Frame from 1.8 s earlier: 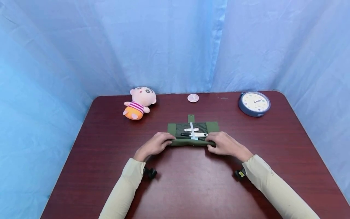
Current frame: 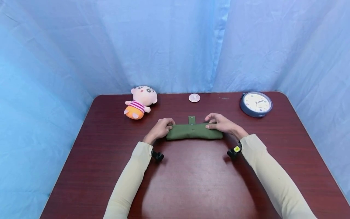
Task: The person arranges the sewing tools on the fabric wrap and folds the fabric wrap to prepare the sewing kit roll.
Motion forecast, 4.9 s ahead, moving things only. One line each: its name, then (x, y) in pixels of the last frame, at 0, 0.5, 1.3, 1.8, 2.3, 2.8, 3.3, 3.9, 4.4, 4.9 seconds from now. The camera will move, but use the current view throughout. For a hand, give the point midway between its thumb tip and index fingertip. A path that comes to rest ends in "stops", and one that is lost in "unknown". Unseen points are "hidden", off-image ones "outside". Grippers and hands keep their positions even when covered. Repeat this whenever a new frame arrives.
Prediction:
left hand: (176, 126) (176, 126) (179, 122) (185, 125) (193, 134) unknown
right hand: (208, 124) (208, 125) (204, 124) (197, 132) (197, 133) unknown

